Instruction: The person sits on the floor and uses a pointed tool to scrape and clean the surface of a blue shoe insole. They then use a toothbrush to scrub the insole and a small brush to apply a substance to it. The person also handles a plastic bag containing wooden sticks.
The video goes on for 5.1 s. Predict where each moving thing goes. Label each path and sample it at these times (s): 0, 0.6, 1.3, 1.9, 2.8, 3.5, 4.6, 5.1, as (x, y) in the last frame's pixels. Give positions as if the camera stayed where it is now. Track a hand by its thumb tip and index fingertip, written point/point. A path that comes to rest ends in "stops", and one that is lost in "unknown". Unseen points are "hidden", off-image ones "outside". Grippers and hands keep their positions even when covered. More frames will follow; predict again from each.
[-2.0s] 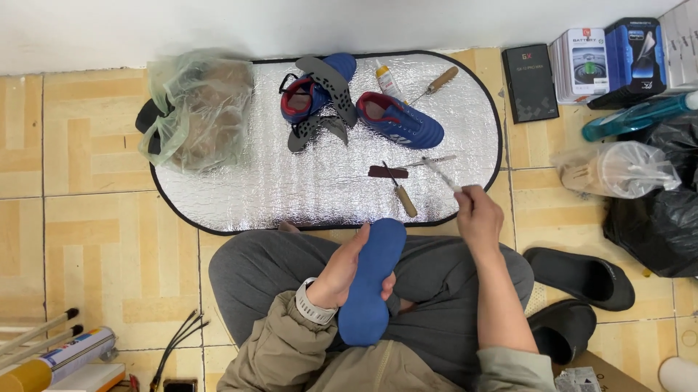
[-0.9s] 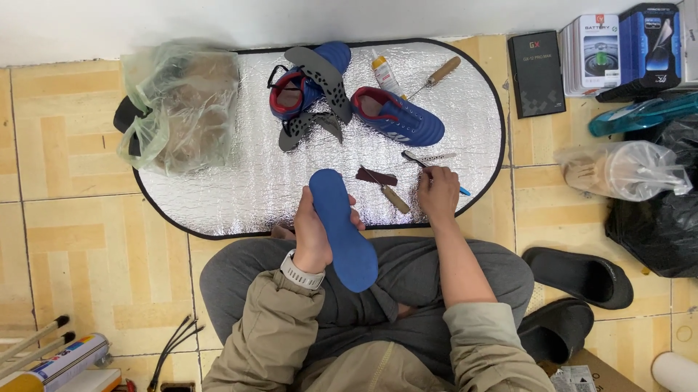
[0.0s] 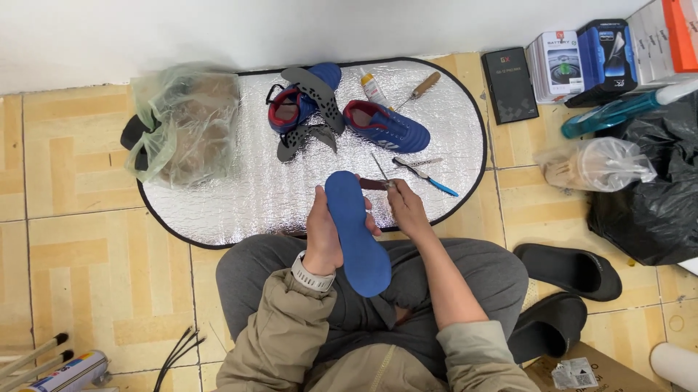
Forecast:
blue shoe insole: (357, 233) (339, 253) (341, 253) (353, 250) (357, 252) (360, 250) stops
wooden-handled awl with dark shaft: (388, 182) (362, 261) (359, 265) (360, 269) (365, 271) (366, 275) (371, 264) (370, 277)
left hand: (314, 184)/(368, 187) (288, 222)/(344, 192) (295, 233)/(339, 185) (308, 234)/(350, 193) (318, 238)/(356, 200) (319, 234)/(358, 195) (329, 236)/(368, 200) (327, 229)/(363, 198)
right hand: (391, 189)/(383, 187) (369, 274)/(374, 256) (360, 278)/(371, 264) (359, 279)/(370, 267) (366, 283)/(375, 270) (366, 286)/(377, 272) (369, 282)/(377, 275) (371, 285)/(377, 278)

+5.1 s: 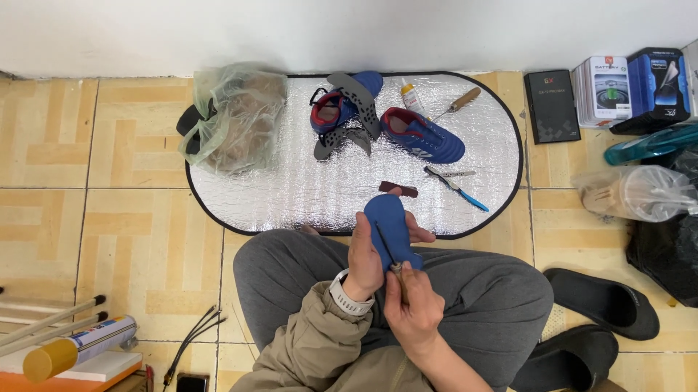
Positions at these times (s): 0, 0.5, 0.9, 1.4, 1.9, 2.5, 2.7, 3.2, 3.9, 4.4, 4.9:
blue shoe insole: (392, 235) (393, 234) (395, 234) (394, 230) (394, 228) (386, 216) (380, 216) (375, 221) (378, 220) stops
wooden-handled awl with dark shaft: (395, 265) (391, 263) (391, 264) (391, 258) (392, 249) (391, 237) (386, 240) (386, 241) (385, 248) (386, 241) (386, 240)
left hand: (357, 213)/(394, 188) (361, 212)/(397, 185) (365, 213)/(397, 185) (364, 211)/(396, 183) (365, 213)/(397, 184) (358, 205)/(390, 174) (351, 204)/(379, 173) (346, 204)/(378, 172) (349, 202)/(382, 175) (355, 203)/(388, 177) (355, 206)/(389, 179)
right hand: (395, 273)/(402, 266) (390, 273)/(398, 262) (391, 275)/(398, 264) (390, 269)/(399, 256) (388, 266)/(397, 255) (385, 256)/(394, 246) (385, 253)/(395, 244) (385, 249)/(394, 240) (384, 256)/(392, 249) (387, 249)/(393, 240) (387, 248)/(395, 238)

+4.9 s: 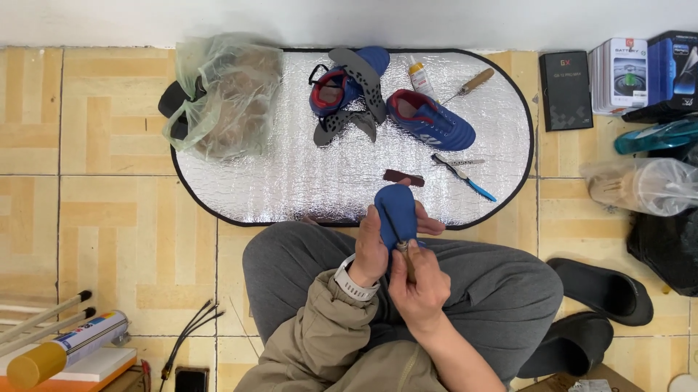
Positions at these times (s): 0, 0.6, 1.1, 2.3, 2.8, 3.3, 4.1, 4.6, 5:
blue shoe insole: (397, 222) (395, 228) (398, 232) (410, 281) (410, 293) (415, 294) (417, 287) stops
wooden-handled awl with dark shaft: (400, 244) (405, 250) (406, 253) (464, 229) (476, 239) (479, 240) (481, 238) (474, 241) (480, 242)
left hand: (370, 209)/(403, 178) (368, 208)/(402, 180) (375, 208)/(408, 184) (382, 214)/(445, 243) (421, 276)/(442, 255) (429, 276)/(449, 249) (430, 271)/(446, 246) stops
right hand: (400, 252)/(410, 243) (405, 257)/(415, 250) (406, 261)/(415, 253) (466, 226)/(466, 221) (480, 235)/(479, 232) (483, 237)/(480, 234) (482, 235)/(483, 229) (478, 239)/(476, 235) (482, 241)/(482, 237)

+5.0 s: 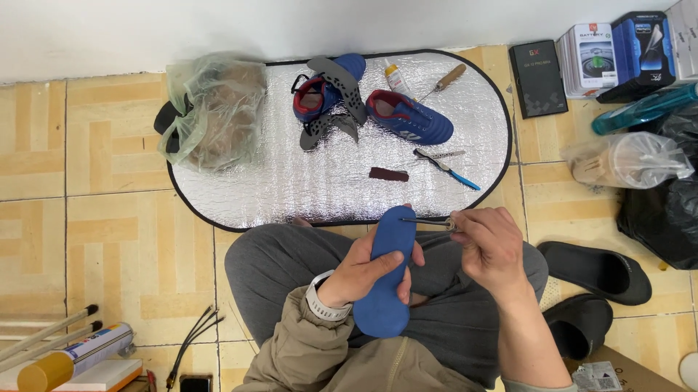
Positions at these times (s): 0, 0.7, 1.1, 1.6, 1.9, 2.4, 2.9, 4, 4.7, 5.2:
wooden-handled awl with dark shaft: (448, 223) (443, 227) (440, 229) (440, 231) (435, 233) (436, 232) (439, 231) (449, 219) stops
right hand: (450, 221)/(449, 218) (445, 226)/(443, 220) (441, 227)/(441, 221) (442, 230)/(442, 224) (436, 232)/(435, 224) (439, 232)/(439, 224) (439, 230)/(440, 224) (451, 220)/(452, 213) (443, 221)/(446, 212) (445, 221)/(448, 212)

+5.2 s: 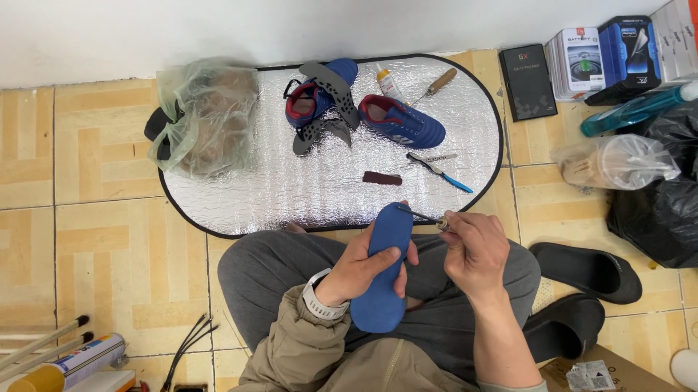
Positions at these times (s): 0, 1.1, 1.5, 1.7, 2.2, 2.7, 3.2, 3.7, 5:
blue shoe insole: (384, 268) (382, 266) (383, 267) (385, 269) (377, 266) (383, 267) (384, 266) (386, 266) (356, 220)
wooden-handled awl with dark shaft: (440, 222) (440, 222) (437, 222) (433, 222) (448, 226) (439, 223) (438, 222) (437, 227) (381, 241)
left hand: (396, 247)/(409, 230) (395, 245)/(408, 230) (395, 246)/(409, 231) (399, 249)/(413, 238) (387, 243)/(401, 229) (394, 244)/(406, 233) (394, 245)/(408, 233) (398, 244)/(412, 231) (319, 195)/(366, 182)
right hand: (440, 223)/(443, 215) (442, 225)/(444, 215) (438, 225)/(440, 214) (433, 227)/(436, 214) (447, 230)/(450, 217) (437, 226)/(442, 215) (437, 224)/(440, 213) (435, 231)/(438, 219) (385, 250)/(390, 235)

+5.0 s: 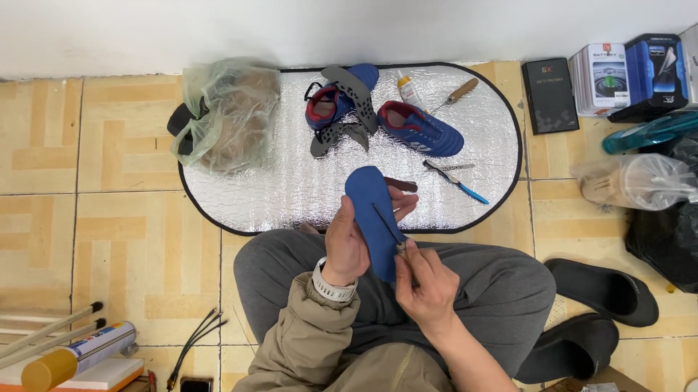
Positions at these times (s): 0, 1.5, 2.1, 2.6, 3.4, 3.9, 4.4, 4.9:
blue shoe insole: (376, 223) (390, 230) (397, 232) (381, 228) (375, 227) (385, 229) stops
wooden-handled awl with dark shaft: (399, 246) (396, 265) (398, 255) (391, 269) (384, 256) (390, 259) (391, 248) (390, 257)
left hand: (342, 197)/(388, 186) (356, 204)/(384, 175) (365, 219)/(409, 204) (344, 206)/(374, 176) (339, 208)/(370, 177) (349, 210)/(395, 198) (356, 211)/(396, 195) (350, 208)/(394, 198)
right hand: (403, 255)/(409, 240) (398, 275)/(406, 259) (399, 264)/(409, 249) (392, 277)/(402, 262) (386, 266)/(393, 252) (392, 268)/(401, 255) (391, 258)/(400, 243) (390, 265)/(399, 252)

